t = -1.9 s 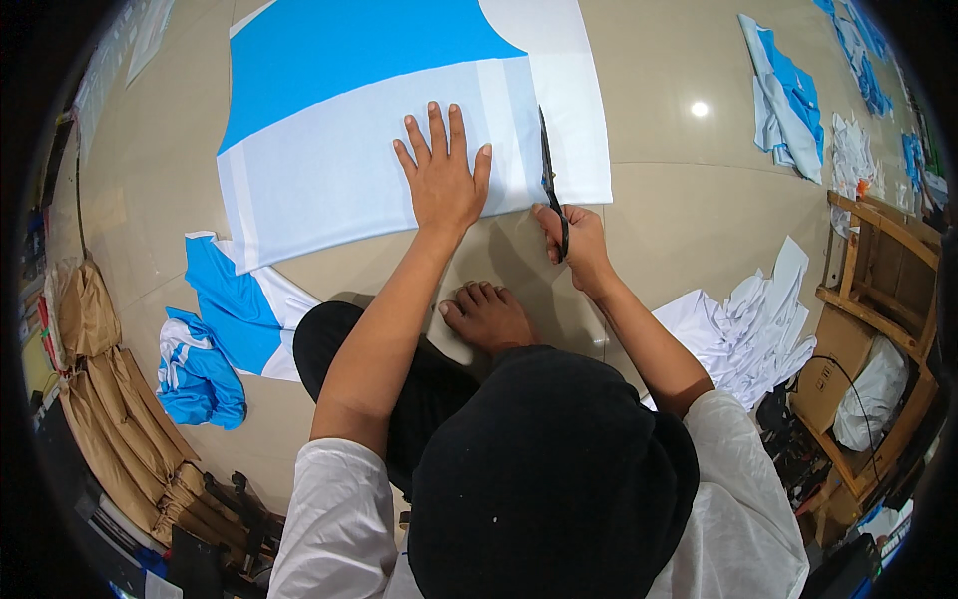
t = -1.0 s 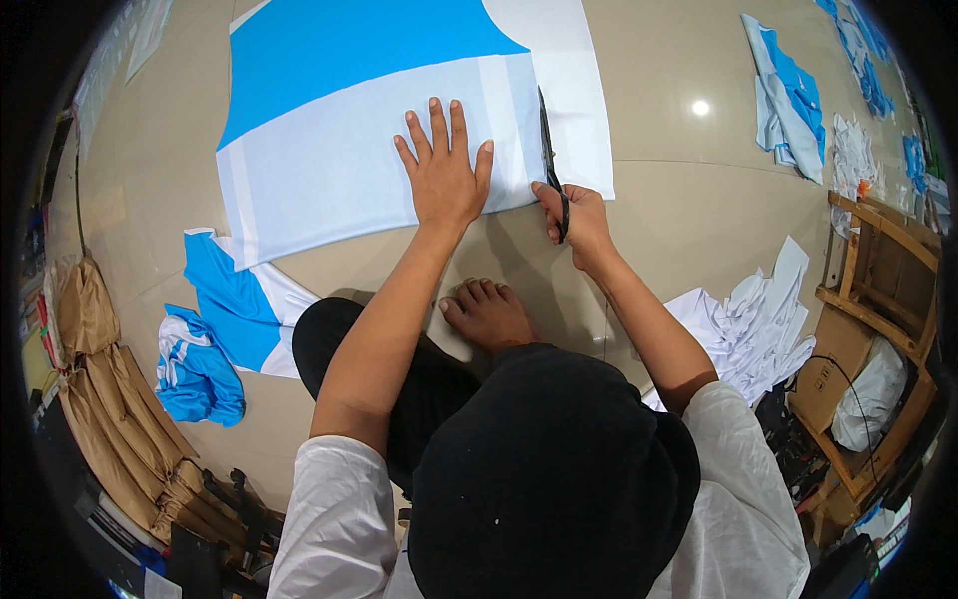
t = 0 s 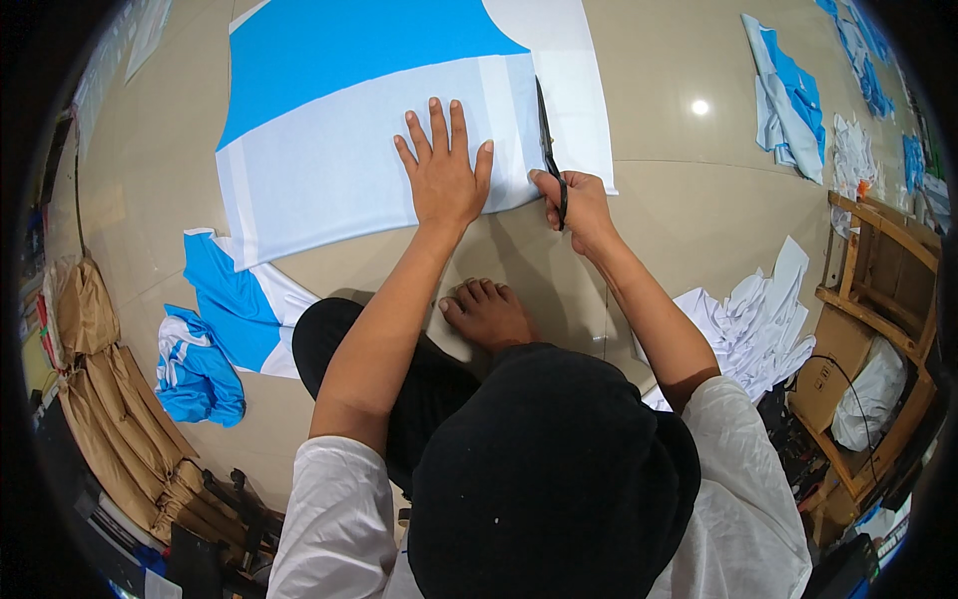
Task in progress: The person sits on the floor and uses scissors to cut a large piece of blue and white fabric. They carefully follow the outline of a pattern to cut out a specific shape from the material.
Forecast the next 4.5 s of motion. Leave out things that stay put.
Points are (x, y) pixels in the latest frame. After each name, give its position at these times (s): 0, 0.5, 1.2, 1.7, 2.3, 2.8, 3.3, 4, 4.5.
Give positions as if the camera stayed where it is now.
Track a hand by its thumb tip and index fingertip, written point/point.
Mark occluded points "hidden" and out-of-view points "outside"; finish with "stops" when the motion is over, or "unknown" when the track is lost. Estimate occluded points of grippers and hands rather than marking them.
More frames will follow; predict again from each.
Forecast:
black scissors: (549, 156) (548, 136) (547, 126) (548, 123) (547, 120) (595, 182) (596, 197) (606, 168) (601, 150)
large blue and white fabric panel: (381, 94) (381, 94) (380, 94) (380, 93) (380, 93) (385, 108) (386, 119) stops
white fabric offcut: (572, 70) (572, 70) (572, 70) (572, 70) (572, 70) (583, 84) stops
right hand: (533, 173)/(550, 195) (531, 150)/(546, 175) (529, 140)/(544, 163) (530, 138)/(546, 159) (529, 136)/(546, 157) (585, 212)/(603, 234) (589, 227)/(612, 248) (607, 197)/(635, 212) (605, 178)/(636, 189)

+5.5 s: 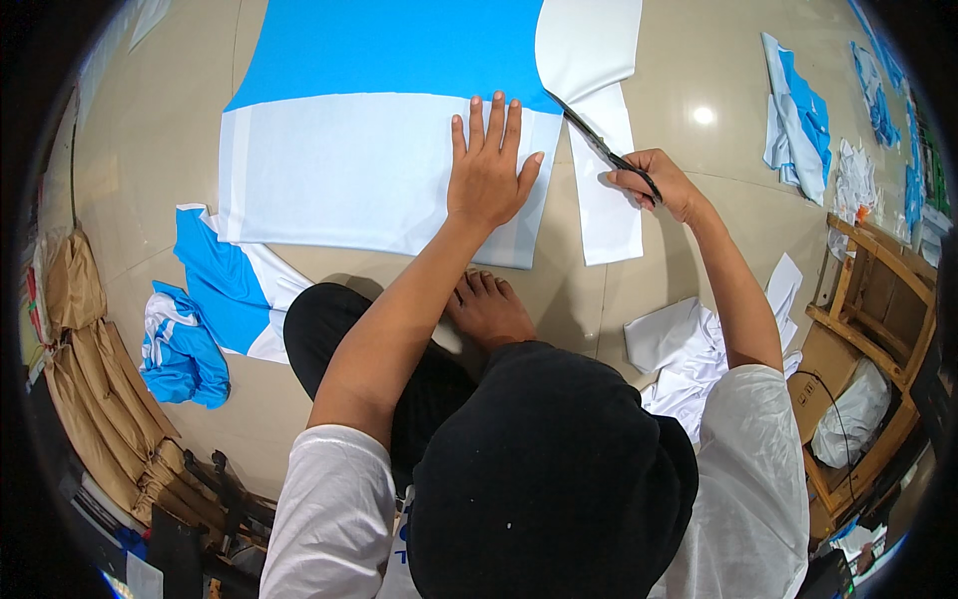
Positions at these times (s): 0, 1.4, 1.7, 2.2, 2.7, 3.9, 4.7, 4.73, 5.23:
black scissors: (606, 150) (598, 164) (594, 158) (584, 151) (578, 152) (562, 145) (553, 129) stops
right hand: (606, 177)/(634, 189) (598, 189)/(615, 203) (592, 186)/(610, 200) (579, 175)/(597, 190) (573, 180)/(590, 196) (551, 168)/(561, 183) (541, 152)/(551, 169) stops

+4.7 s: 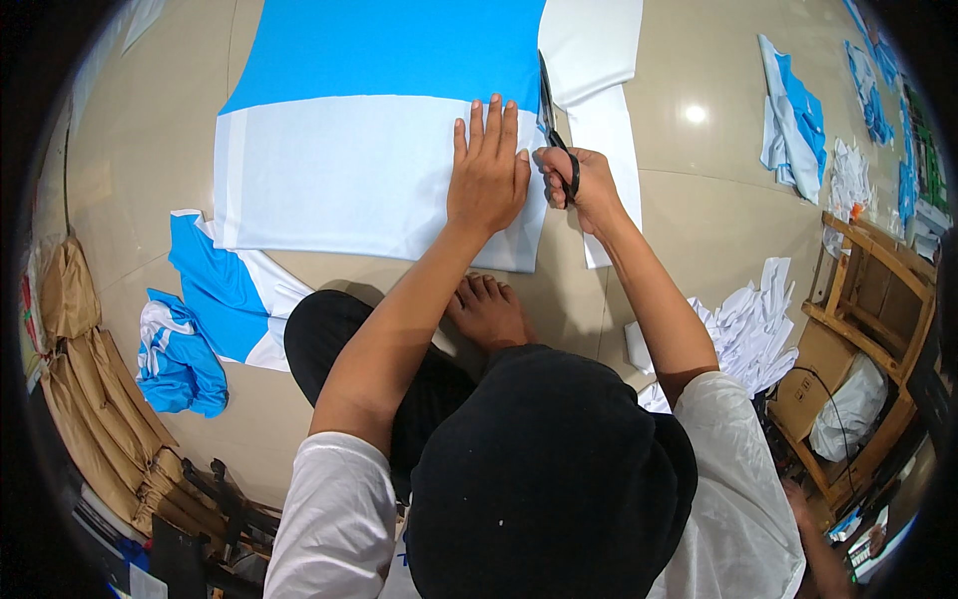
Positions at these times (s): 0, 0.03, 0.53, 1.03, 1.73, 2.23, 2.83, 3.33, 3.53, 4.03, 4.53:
black scissors: (552, 132) (552, 132) (550, 132) (546, 121) (543, 116) (543, 114) (537, 104) (535, 108) (535, 102) (535, 92) (534, 89)
left hand: (522, 151)/(508, 105) (520, 151)/(507, 105) (517, 152)/(504, 105) (517, 152)/(503, 103) (518, 151)/(502, 103) (507, 149)/(489, 100) stops
right hand: (540, 155)/(551, 172) (540, 155)/(550, 171) (536, 157)/(548, 172) (532, 139)/(541, 157) (527, 137)/(533, 151) (525, 134)/(531, 150) (518, 122)/(523, 138) (516, 123)/(524, 140) (516, 119)/(522, 137) (514, 107)/(520, 122) (514, 103)/(520, 119)

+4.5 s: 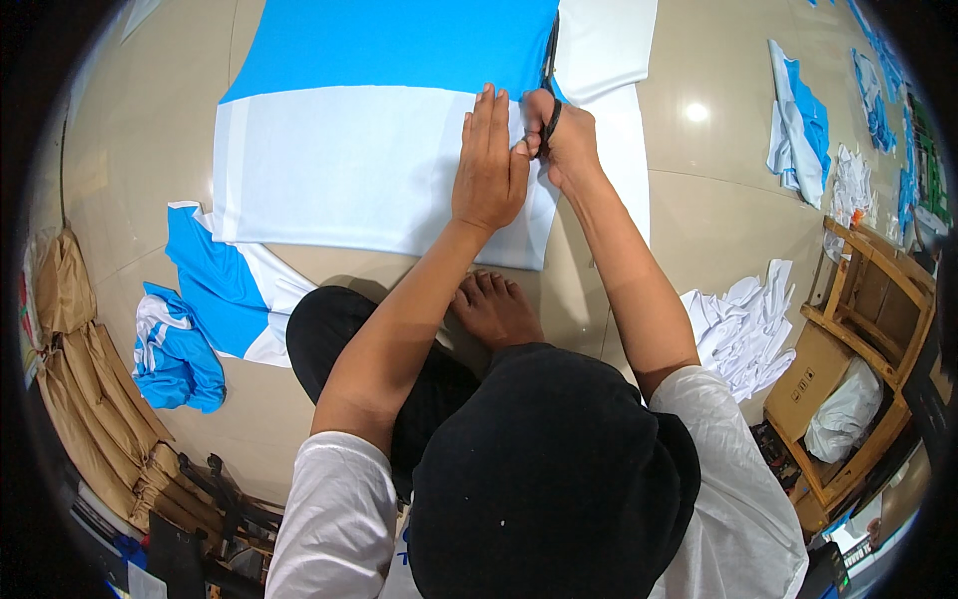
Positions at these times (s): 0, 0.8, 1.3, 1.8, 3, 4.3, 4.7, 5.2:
black scissors: (548, 85) (546, 72) (548, 71) (547, 56) (548, 48) (547, 42) (550, 36) (550, 34)
right hand: (527, 98)/(532, 115) (525, 83)/(530, 100) (524, 82)/(530, 99) (523, 65)/(531, 80) (527, 54)/(530, 71) (522, 43)/(530, 56) (527, 35)/(530, 50) (525, 35)/(529, 47)

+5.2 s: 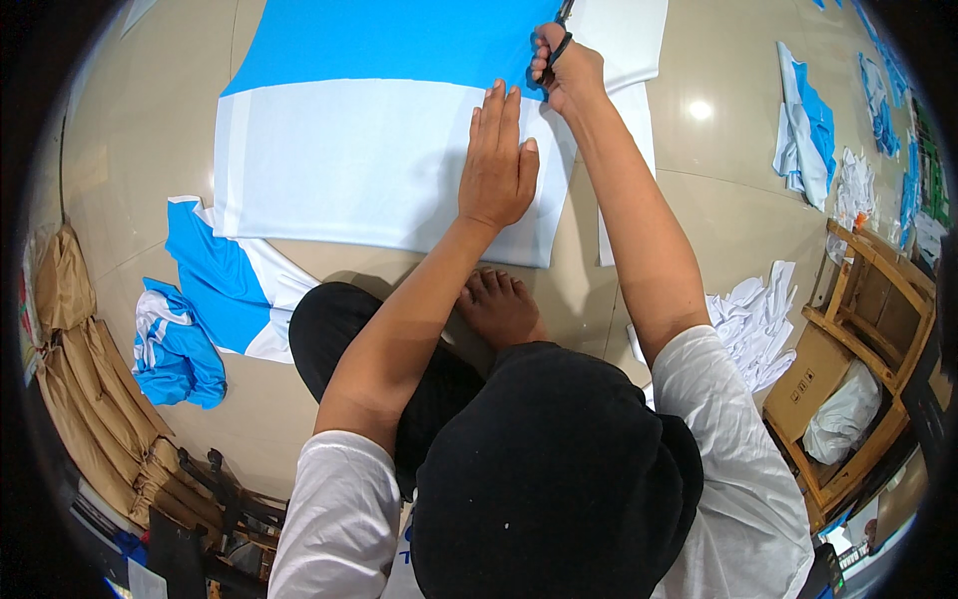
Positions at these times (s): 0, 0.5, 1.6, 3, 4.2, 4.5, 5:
black scissors: (560, 30) (561, 28) (574, 22) (720, 272) (595, 264) (588, 273) (576, 254)
large blue and white fabric panel: hidden hidden (398, 91) (347, 99) (377, 109) (384, 112) (388, 112)
white fabric offcut: (627, 72) (627, 72) (627, 72) (668, 302) (680, 315) stops
right hand: (534, 30)/(538, 42) (537, 23)/(544, 34) outside/(557, 9) (703, 275)/(705, 297) (583, 288)/(599, 307) (574, 296)/(591, 318) (570, 280)/(572, 299)

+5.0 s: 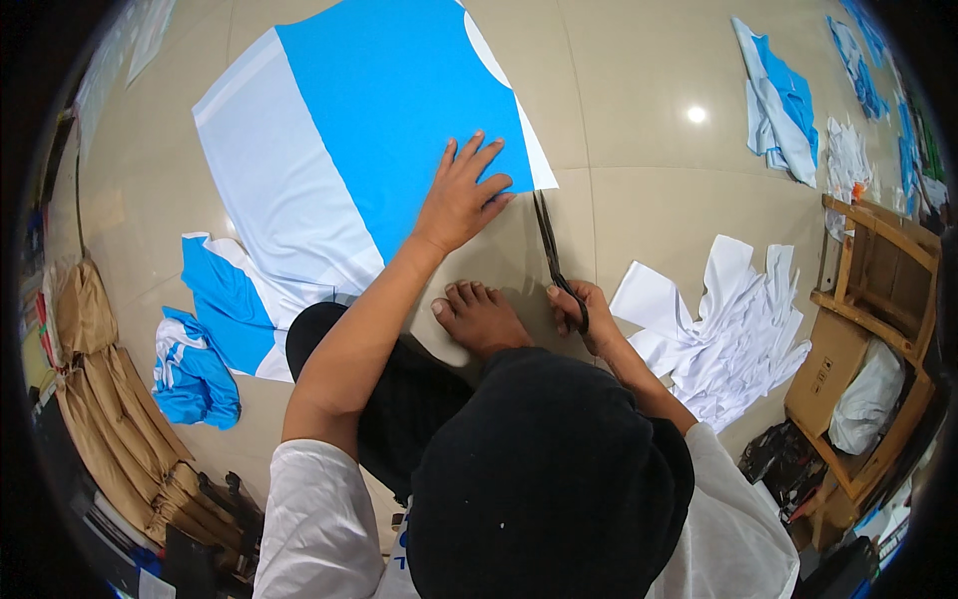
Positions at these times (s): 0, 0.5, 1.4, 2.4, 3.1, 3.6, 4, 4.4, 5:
black scissors: (554, 262) (550, 247) (550, 243) (548, 244) (548, 244) (549, 242) (546, 230) (544, 230) (544, 220)
right hand: (548, 287)/(556, 307) (543, 270)/(551, 291) (539, 265)/(551, 283) (537, 265)/(548, 287) (539, 270)/(550, 287) (540, 268)/(550, 287) (536, 256)/(545, 275) (537, 259)/(544, 273) (534, 248)/(545, 266)

